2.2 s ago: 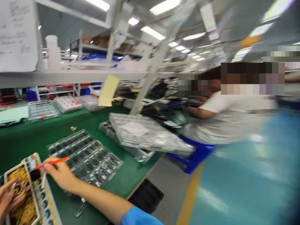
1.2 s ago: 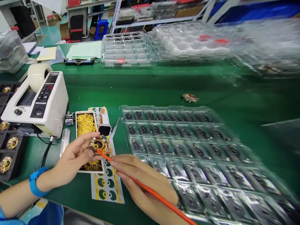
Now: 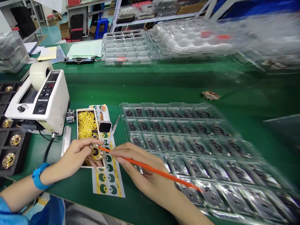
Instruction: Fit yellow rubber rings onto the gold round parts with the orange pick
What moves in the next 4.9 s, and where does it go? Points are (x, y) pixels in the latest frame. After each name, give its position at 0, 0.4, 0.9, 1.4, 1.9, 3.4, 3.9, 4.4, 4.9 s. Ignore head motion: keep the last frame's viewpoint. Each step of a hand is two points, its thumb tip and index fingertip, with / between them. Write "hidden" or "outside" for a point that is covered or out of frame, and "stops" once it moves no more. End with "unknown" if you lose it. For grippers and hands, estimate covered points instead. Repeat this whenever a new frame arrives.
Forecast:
orange pick: (149, 168) (137, 152) (137, 148) (168, 156) (115, 164) (216, 130) (176, 129) (131, 170) (131, 146)
gold round part: (96, 153) (96, 155) (101, 155) (91, 151) (98, 150) (93, 140) (97, 150) (100, 149) (102, 145)
small dark plate: hidden hidden hidden hidden hidden hidden (155, 133) (101, 155) (107, 148)
left hand: (95, 150)/(105, 144) (94, 151)/(107, 150) (104, 155)/(111, 149) (101, 157)/(100, 150) (102, 161)/(105, 145) (94, 139)/(93, 131) (105, 152)/(106, 147) (104, 150)/(99, 158) (101, 152)/(108, 133)
right hand: (118, 156)/(108, 158) (118, 152)/(109, 155) (121, 147)/(113, 146) (150, 146)/(129, 155) (108, 153)/(105, 152) (214, 135)/(215, 138) (155, 137)/(161, 139) (119, 152)/(108, 154) (113, 148)/(112, 153)

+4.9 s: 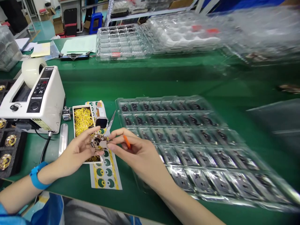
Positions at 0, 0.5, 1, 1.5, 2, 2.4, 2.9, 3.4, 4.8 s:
orange pick: (127, 141) (124, 141) (114, 142) (111, 143) (110, 139) (122, 178) (114, 162) stops
gold round part: (98, 141) (101, 145) (100, 145) (98, 147) (99, 145) (93, 147) (96, 147) (95, 149) (97, 147)
small dark plate: (103, 144) (102, 146) (99, 146) (99, 150) hidden hidden hidden hidden hidden
left hand: (98, 148)/(104, 129) (99, 152)/(106, 134) (101, 152)/(105, 138) (102, 146)/(104, 139) (100, 146)/(103, 145) (98, 147)/(92, 145) (102, 152)/(101, 143) (99, 152)/(103, 144) (101, 150)/(97, 148)
right hand: (109, 143)/(109, 149) (106, 144)/(108, 152) (105, 144)/(105, 149) (105, 143)/(104, 147) (105, 143)/(107, 149) (107, 162)/(101, 161) (104, 149)/(101, 148) stops

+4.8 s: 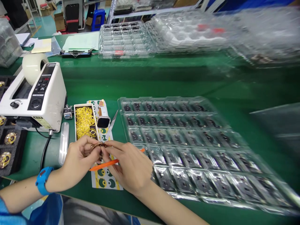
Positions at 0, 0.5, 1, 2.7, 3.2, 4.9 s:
orange pick: (115, 161) (118, 178) (121, 180) (121, 154) (118, 150) hidden
gold round part: (99, 147) (96, 148) (96, 152) (101, 148) (103, 155) hidden
left hand: (103, 150)/(99, 148) (100, 144)/(96, 143) (101, 154)/(101, 154) (28, 121)/(31, 133) (105, 147)/(92, 160) (66, 160)/(73, 144)
right hand: (105, 149)/(104, 150) (110, 159)/(109, 155) (108, 154)/(105, 158) (105, 157)/(102, 160) (114, 155)/(109, 162) unknown

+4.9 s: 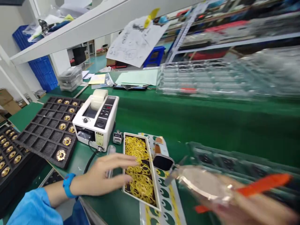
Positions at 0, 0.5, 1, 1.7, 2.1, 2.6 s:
orange pick: hidden hidden (280, 217) outside outside outside
gold round part: (61, 155) (61, 157) (132, 159) (152, 162) (163, 174) (161, 174)
left hand: (129, 177)/(138, 166) (61, 154)/(61, 154) (134, 156)/(134, 148) (150, 165)/(153, 154) (163, 178)/(166, 164) (160, 177)/(165, 166)

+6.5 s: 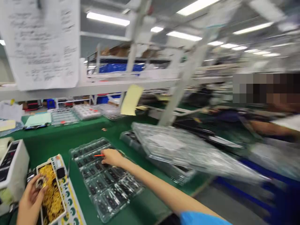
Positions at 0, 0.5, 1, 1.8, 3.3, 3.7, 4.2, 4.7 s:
orange pick: (99, 156) (106, 139) (100, 138) (73, 199) (70, 187) (68, 187) (72, 199) (72, 200)
gold round part: (41, 182) (42, 183) (43, 180) (58, 190) (60, 192) (59, 193) (59, 195) (60, 198)
small dark plate: hidden hidden (97, 142) (59, 195) (62, 195) (62, 196) (62, 198) (62, 199)
left hand: (45, 183)/(39, 176) (46, 182)/(40, 176) (49, 181)/(47, 173) (59, 190)/(58, 201) (63, 191)/(63, 187) (61, 194)/(63, 190) (62, 196)/(56, 196) (60, 202)/(63, 191)
right hand: (101, 160)/(102, 156) (105, 142)/(108, 142) (93, 143)/(99, 146) (68, 191)/(61, 194) (64, 189)/(65, 196) (65, 188)/(66, 194) (65, 191)/(62, 193) (64, 194)/(62, 194)

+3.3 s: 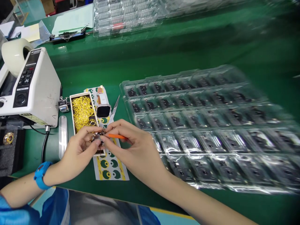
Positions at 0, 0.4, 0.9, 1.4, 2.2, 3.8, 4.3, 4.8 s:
orange pick: (115, 136) (112, 136) (124, 164) (120, 161) (118, 160) (118, 156) hidden hidden
gold round part: (97, 138) (95, 139) (97, 145) (97, 145) (96, 146) (95, 149) hidden hidden
small dark plate: (100, 142) (100, 144) (100, 146) (100, 148) (99, 149) hidden hidden hidden
left hand: (102, 140)/(102, 132) (99, 140)/(102, 136) (101, 145)/(91, 141) (96, 147)/(101, 137) (98, 148)/(102, 139) (92, 145)/(102, 148) (5, 137)/(31, 134) (15, 132)/(21, 147)
right hand: (104, 135)/(105, 144) (105, 136)/(107, 144) (108, 145)/(102, 146) (105, 145)/(101, 144) (104, 144)/(100, 145) (98, 143)/(104, 158) unknown

